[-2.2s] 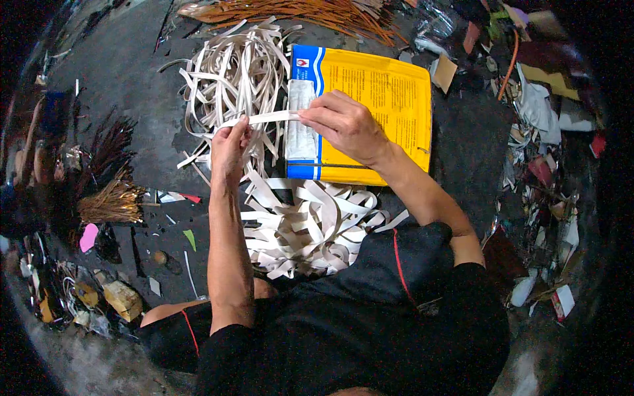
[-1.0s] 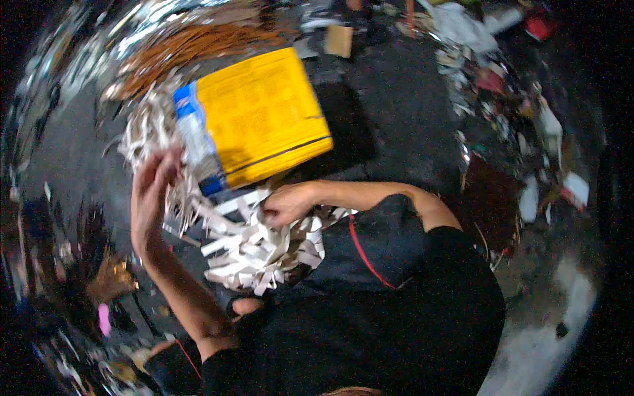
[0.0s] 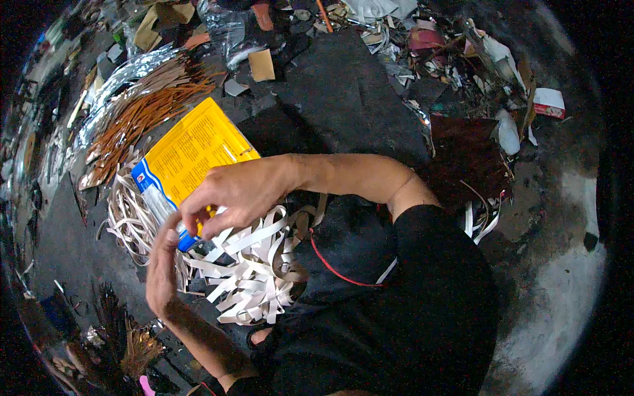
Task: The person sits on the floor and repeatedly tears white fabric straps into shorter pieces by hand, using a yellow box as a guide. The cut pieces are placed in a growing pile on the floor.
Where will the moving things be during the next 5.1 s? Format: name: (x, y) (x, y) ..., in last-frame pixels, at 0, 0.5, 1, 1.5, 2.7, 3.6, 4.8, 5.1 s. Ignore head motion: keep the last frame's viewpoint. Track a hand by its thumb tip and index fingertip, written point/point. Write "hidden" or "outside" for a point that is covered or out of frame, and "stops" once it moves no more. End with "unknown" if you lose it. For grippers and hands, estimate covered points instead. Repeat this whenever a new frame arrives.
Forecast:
white fabric strap: (218, 212) (238, 161) (221, 166) (215, 168) (213, 174) (218, 171) (162, 217) (163, 219)
left hand: (167, 232)/(179, 215) (177, 257)/(174, 256) (154, 223)/(152, 215) (158, 220)/(159, 218) (161, 219)/(165, 219) (162, 232)/(167, 232) (148, 240)/(155, 233) (161, 219)/(169, 221)
right hand: (209, 241)/(197, 235) (256, 150)/(260, 142) (272, 127)/(277, 121) (167, 209)/(162, 206) (171, 217)/(165, 213) stops

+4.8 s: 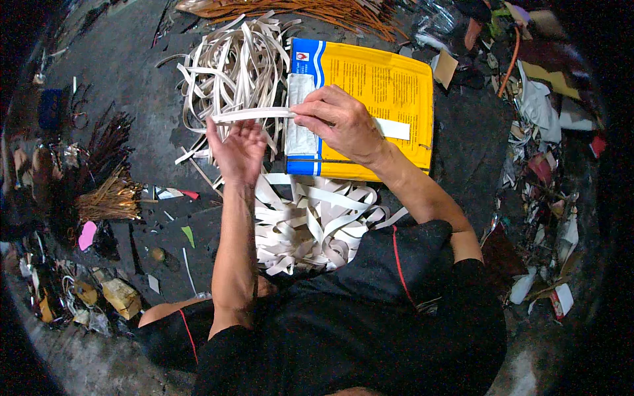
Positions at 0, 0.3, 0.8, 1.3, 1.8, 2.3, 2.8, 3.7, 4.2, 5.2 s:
white fabric strap: (287, 113) (281, 113) (264, 116) (244, 118) (231, 120) (222, 122) (207, 76) hidden hidden hidden
white fabric strap: hidden hidden hidden hidden hidden hidden hidden (394, 180) (382, 133) (392, 135)
left hand: (228, 114)/(244, 114) (274, 110)/(279, 119) (276, 111)/(282, 121) (257, 112)/(261, 124) (245, 115)/(249, 125) (236, 116)/(240, 128) (199, 41)/(210, 31) (340, 178)/(331, 176) (295, 122)/(286, 122) (280, 116)/(278, 118)
right hand: (303, 121)/(299, 111) (303, 123)/(299, 113) (301, 122)/(298, 113) (298, 121)/(295, 112) (294, 121)/(293, 113) (302, 118)/(297, 110) (343, 197)/(332, 184) (423, 192)/(422, 187) (443, 143)/(450, 129) (311, 115)/(305, 108)

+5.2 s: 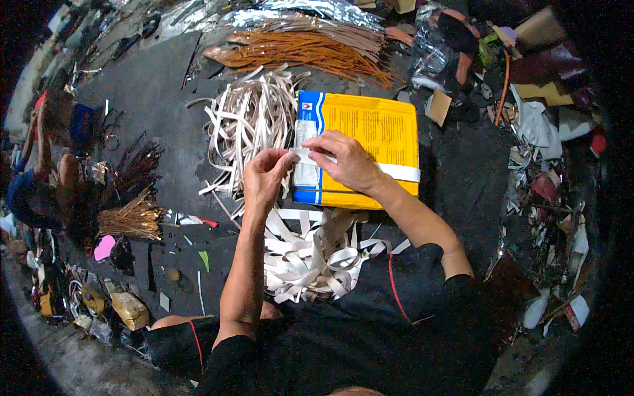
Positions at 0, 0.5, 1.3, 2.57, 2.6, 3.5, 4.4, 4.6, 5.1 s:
white fabric strap: (382, 169) (377, 169) (376, 167) (376, 175) (376, 173) (370, 171) (373, 171) (372, 172) (299, 156)
right hand: (315, 155)/(310, 149) (316, 166)/(308, 157) (304, 161)/(306, 156) stops

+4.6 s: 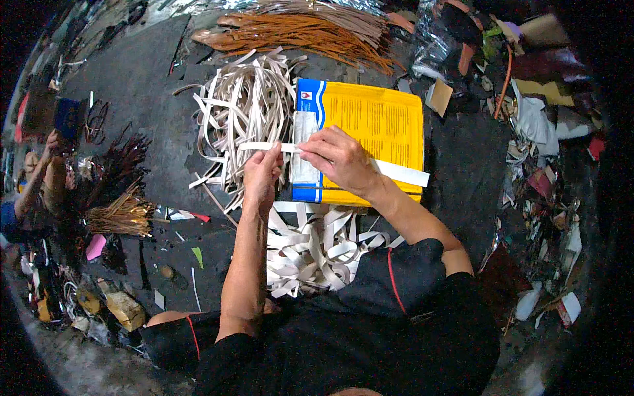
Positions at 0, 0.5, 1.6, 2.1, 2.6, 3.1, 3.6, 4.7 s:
white fabric strap: (376, 166) (299, 148) (266, 146) (253, 147) (242, 147) (241, 127) hidden hidden
white fabric strap: hidden hidden hidden hidden hidden hidden (336, 250) (383, 180)
left hand: (276, 144)/(279, 153) (289, 143)/(294, 154) (277, 144)/(280, 154) (269, 146)/(271, 156) (256, 145)/(259, 153) (229, 115)/(235, 115) (248, 116)/(254, 112) (269, 142)/(281, 143)
right hand: (308, 158)/(305, 148) (309, 156)/(305, 147) (309, 156)/(310, 150) (307, 156)/(305, 149) (312, 156)/(308, 149) (326, 165)/(315, 148) (338, 257)/(340, 247) (420, 204)/(418, 203)

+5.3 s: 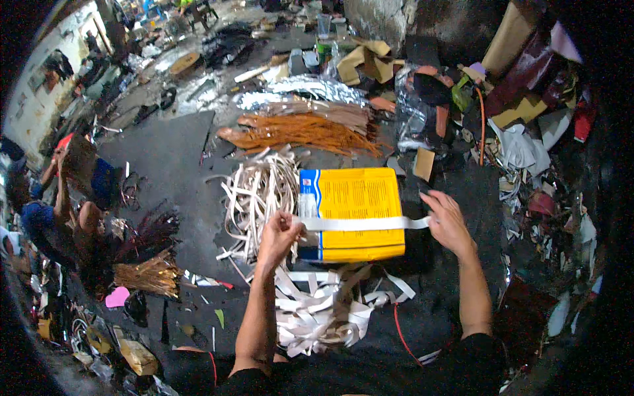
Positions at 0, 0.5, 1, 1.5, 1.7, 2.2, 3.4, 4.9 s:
white fabric strap: (367, 224) (371, 221) (367, 225) (365, 225) (365, 225) (367, 226) (362, 228) (288, 222)
left hand: (299, 222)/(295, 220) (296, 223)/(294, 224) (297, 221)/(296, 225) (296, 224)/(297, 226) (294, 223)/(297, 228) (285, 225)/(288, 229) (279, 226)/(281, 231) (296, 221)/(299, 229)
right hand: (434, 211)/(427, 200) (311, 219)/(307, 214) (317, 227)/(308, 223) (308, 227)/(308, 220) stops

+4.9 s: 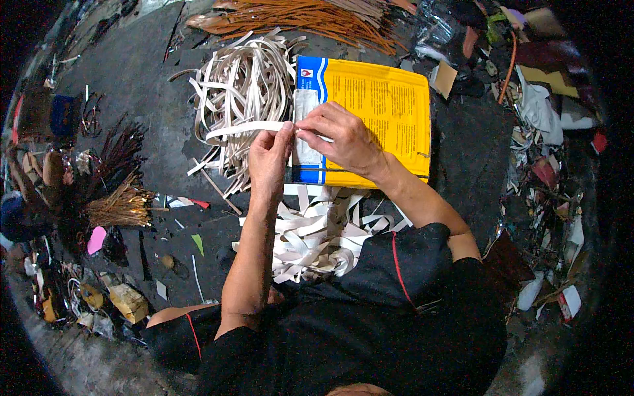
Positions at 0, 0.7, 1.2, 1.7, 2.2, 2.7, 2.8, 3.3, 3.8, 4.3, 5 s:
white fabric strap: (277, 126) (257, 126) (240, 124) (238, 127) (232, 126) (238, 124) (238, 120) (239, 121) (243, 96) hidden hidden
white fabric strap: hidden hidden hidden hidden hidden hidden hidden hidden hidden (359, 220) (373, 235)
left hand: (288, 125)/(292, 135) (274, 130)/(274, 141) (263, 124)/(264, 129) (256, 126)/(256, 132) (234, 122)/(256, 130) (295, 119)/(297, 127) (296, 121)/(292, 126) (296, 121)/(290, 124) (251, 99)/(251, 99) (226, 91)/(225, 84) (389, 217)/(387, 198)
right hand: (306, 135)/(307, 128) (316, 137)/(316, 133) (307, 136)/(310, 130) (306, 134)/(309, 128) (308, 135)/(307, 128) (308, 132)/(311, 125) (311, 133)/(313, 126) (314, 138)/(310, 124) (313, 149)/(314, 124) (387, 225)/(374, 218) (383, 228)/(376, 216)

